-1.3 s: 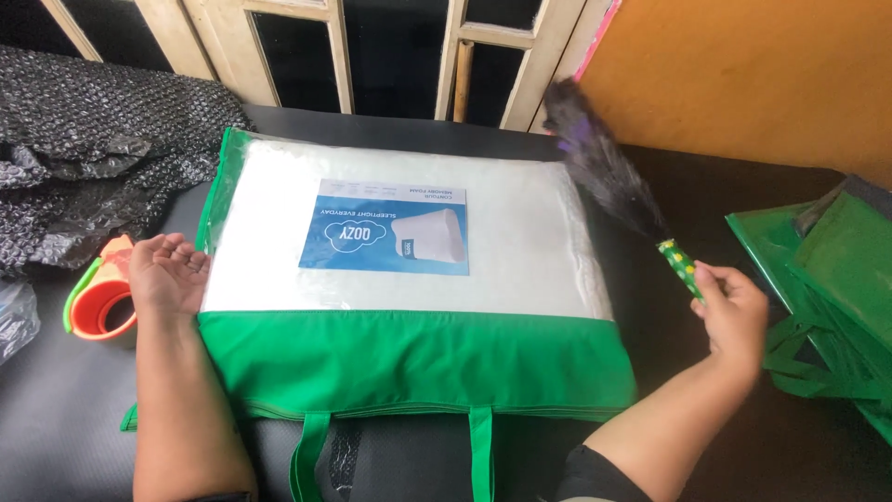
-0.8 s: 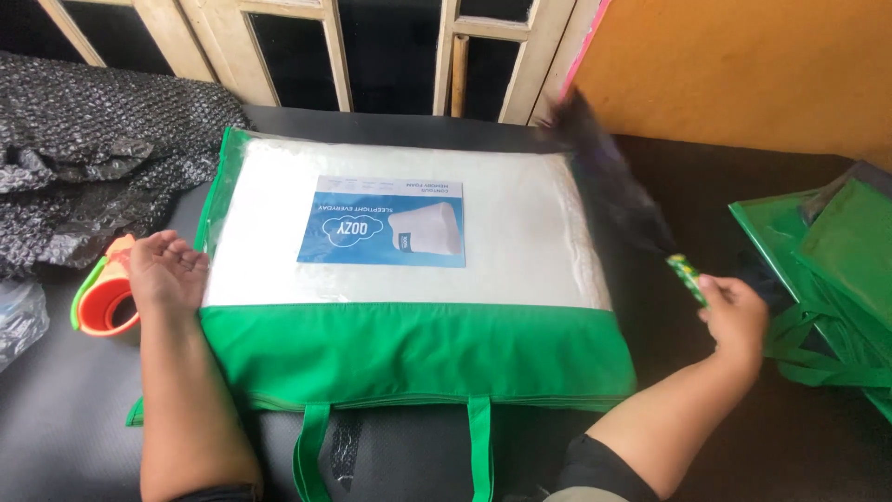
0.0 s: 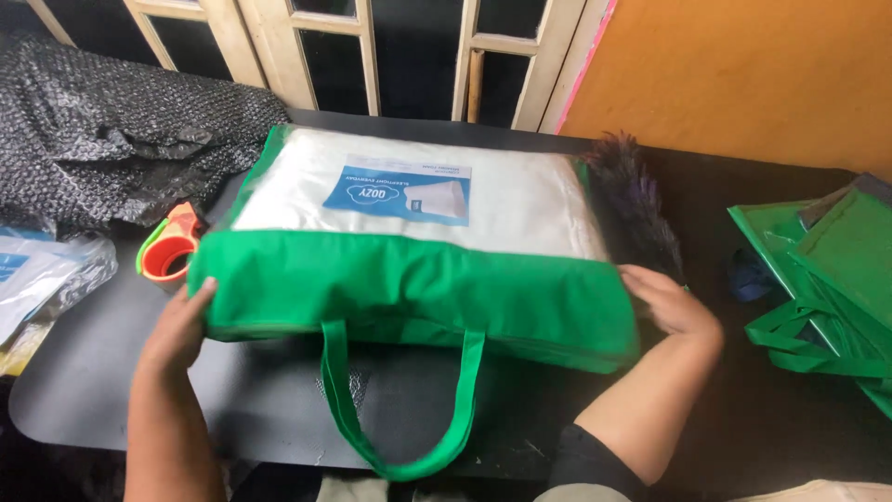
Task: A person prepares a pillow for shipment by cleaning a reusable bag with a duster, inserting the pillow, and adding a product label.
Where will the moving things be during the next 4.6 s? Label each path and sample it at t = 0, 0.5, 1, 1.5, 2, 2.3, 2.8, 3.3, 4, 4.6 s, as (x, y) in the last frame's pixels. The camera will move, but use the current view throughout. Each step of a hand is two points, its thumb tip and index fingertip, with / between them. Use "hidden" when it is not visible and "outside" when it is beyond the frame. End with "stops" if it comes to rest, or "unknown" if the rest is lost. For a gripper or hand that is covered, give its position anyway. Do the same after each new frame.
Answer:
green bag with pillow inside: (415, 251) (423, 201) (432, 214) (439, 225) (424, 219) stops
dark feather duster with green handle: (648, 223) (648, 223) (648, 223) (657, 223) (341, 228) (445, 134) (409, 134) (430, 134) (499, 145) (459, 157)
left hand: (208, 282)/(218, 267) (187, 202)/(158, 137) (272, 238)/(253, 226) (266, 243)/(260, 244) (250, 242)/(247, 239) (258, 238)/(255, 235) (258, 237)/(256, 234) (259, 235)/(254, 234) (243, 236)/(251, 236) (242, 236)/(249, 236)
right hand: (630, 276)/(614, 268) (636, 268)/(667, 220) (593, 262)/(602, 257) (690, 309)/(704, 312) (506, 271)/(486, 252) (502, 238)/(499, 208) (492, 240)/(488, 216) (497, 239)/(495, 210) (592, 240)/(586, 215) (590, 257)/(581, 230)

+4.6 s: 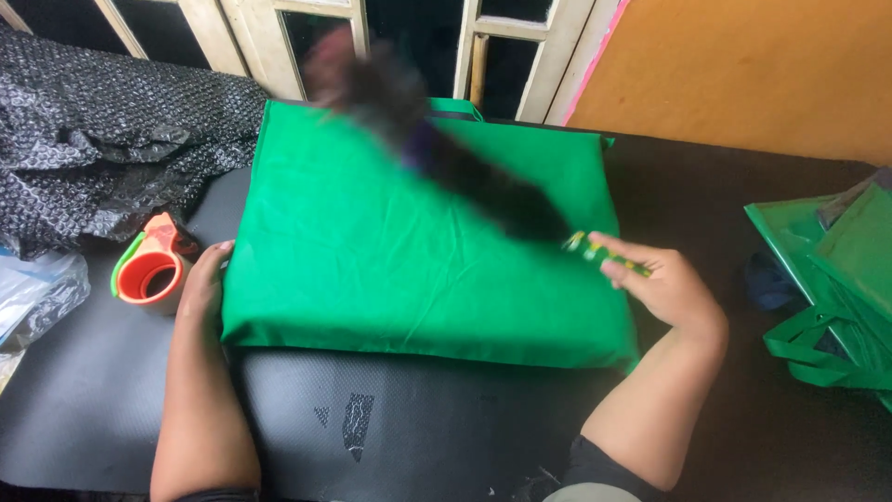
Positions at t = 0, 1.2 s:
dark feather duster with green handle: (474, 174) (540, 198)
right hand: (608, 270)/(598, 239) (672, 293)/(661, 264)

